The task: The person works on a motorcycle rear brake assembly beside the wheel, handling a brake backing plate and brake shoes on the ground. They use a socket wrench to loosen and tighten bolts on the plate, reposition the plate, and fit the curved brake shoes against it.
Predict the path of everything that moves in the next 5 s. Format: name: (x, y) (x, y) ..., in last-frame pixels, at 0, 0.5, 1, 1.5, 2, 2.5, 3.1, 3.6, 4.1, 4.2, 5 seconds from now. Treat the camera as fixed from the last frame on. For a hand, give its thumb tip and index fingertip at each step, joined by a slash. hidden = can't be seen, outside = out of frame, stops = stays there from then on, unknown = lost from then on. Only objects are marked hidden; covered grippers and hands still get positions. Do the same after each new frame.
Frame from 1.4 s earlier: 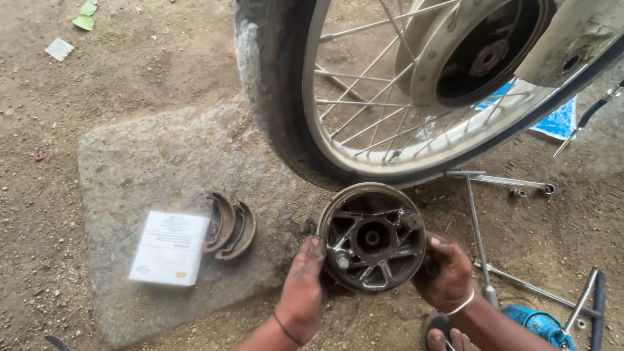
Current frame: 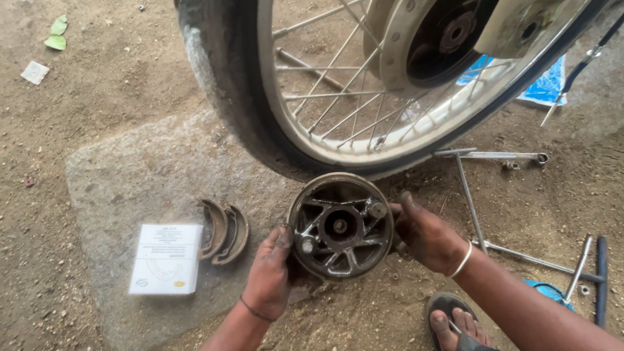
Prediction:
round metal brake backing plate: (340, 226) (329, 231) (324, 233) (327, 230) (316, 265) (332, 267) (307, 266) (312, 253) (311, 247) (313, 250) (309, 245)
left hand: (286, 229)/(304, 235) (276, 228)/(312, 238) (283, 242)/(298, 259) (284, 240)/(303, 249) (295, 253)/(282, 227) (315, 251)/(301, 227) (305, 236)/(278, 223) (311, 233)/(285, 225) (310, 288)/(296, 200) (304, 289)/(308, 206) (299, 286)/(309, 242)
right hand: (409, 194)/(369, 226) (371, 208)/(356, 228) (359, 209)/(351, 222) (349, 246)/(351, 224) (344, 315)/(331, 306) (341, 327)/(336, 308) (332, 300)/(327, 272) (346, 260)/(339, 251) (343, 259)/(336, 250) (341, 257)/(333, 251) (330, 258)/(326, 246)

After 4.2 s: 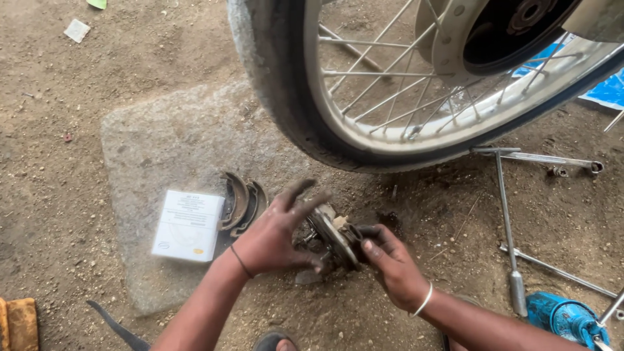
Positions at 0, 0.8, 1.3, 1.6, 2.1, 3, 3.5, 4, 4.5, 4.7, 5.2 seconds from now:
round metal brake backing plate: (333, 235) (330, 230) (297, 224) (292, 221) (304, 238) (304, 243) (301, 240) (298, 237) (299, 238) (299, 237) (303, 242)
steel T-handle socket wrench: (507, 216) (507, 216) (507, 216) (507, 216) (511, 214) (371, 237) (340, 251) (357, 238) (370, 233) (356, 243) (360, 238)
left hand: (322, 274)/(333, 189) (316, 271)/(332, 227) (326, 273)/(258, 237) (283, 238)/(268, 214) (246, 221)/(266, 221) (259, 233)/(254, 235) (260, 230)/(258, 241) stops
right hand: (362, 246)/(353, 239) (350, 246)/(346, 233) (306, 244)/(303, 234) (320, 255)/(318, 250) (487, 234)/(524, 223) (393, 263)/(388, 247) (369, 266)/(357, 246) (374, 256)/(361, 231) (370, 263)/(364, 247) (373, 265)/(364, 242) (376, 255)/(368, 229)

